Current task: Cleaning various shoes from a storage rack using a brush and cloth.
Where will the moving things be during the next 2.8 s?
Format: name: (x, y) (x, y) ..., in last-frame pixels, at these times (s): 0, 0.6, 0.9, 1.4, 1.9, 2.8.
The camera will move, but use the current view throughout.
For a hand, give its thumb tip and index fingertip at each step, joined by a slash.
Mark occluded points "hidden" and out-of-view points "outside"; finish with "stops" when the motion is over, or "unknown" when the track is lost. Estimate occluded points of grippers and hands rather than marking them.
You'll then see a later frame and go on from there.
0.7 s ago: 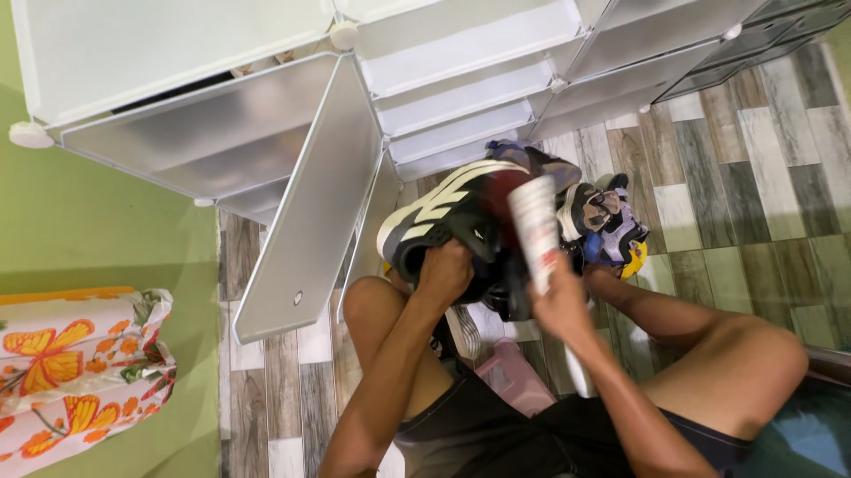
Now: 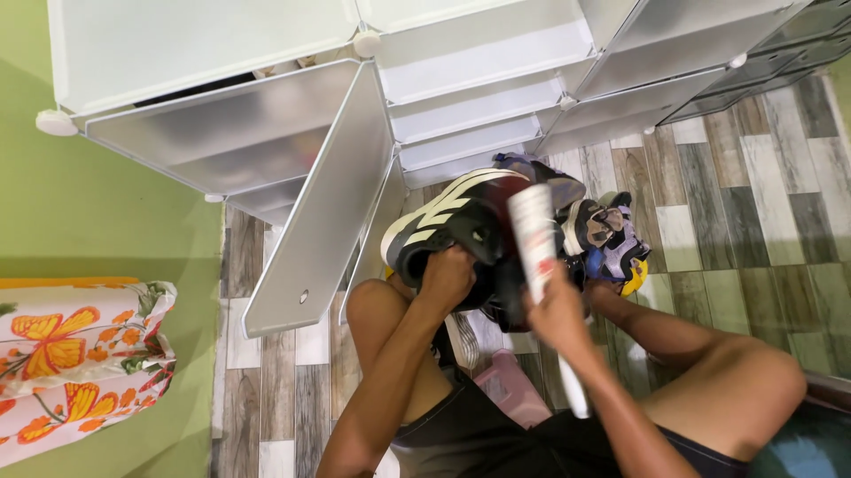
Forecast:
pair of black sneakers with white stripes: (465, 236) (463, 222) (473, 221) (478, 224) (482, 225) (449, 102)
white hand brush with red bristles: (536, 259) (532, 275) (553, 273) (590, 250) (591, 263) (608, 130)
left hand: (469, 267)/(475, 259) (461, 255)/(468, 235) (459, 252)/(467, 229) (462, 249)/(469, 228) (460, 243)/(458, 219) (439, 99)/(431, 79)
right hand: (527, 287)/(545, 268) (533, 309)/(541, 281) (535, 298)/(551, 284) (557, 277)/(591, 259) (563, 290)/(578, 271) (587, 157)/(604, 130)

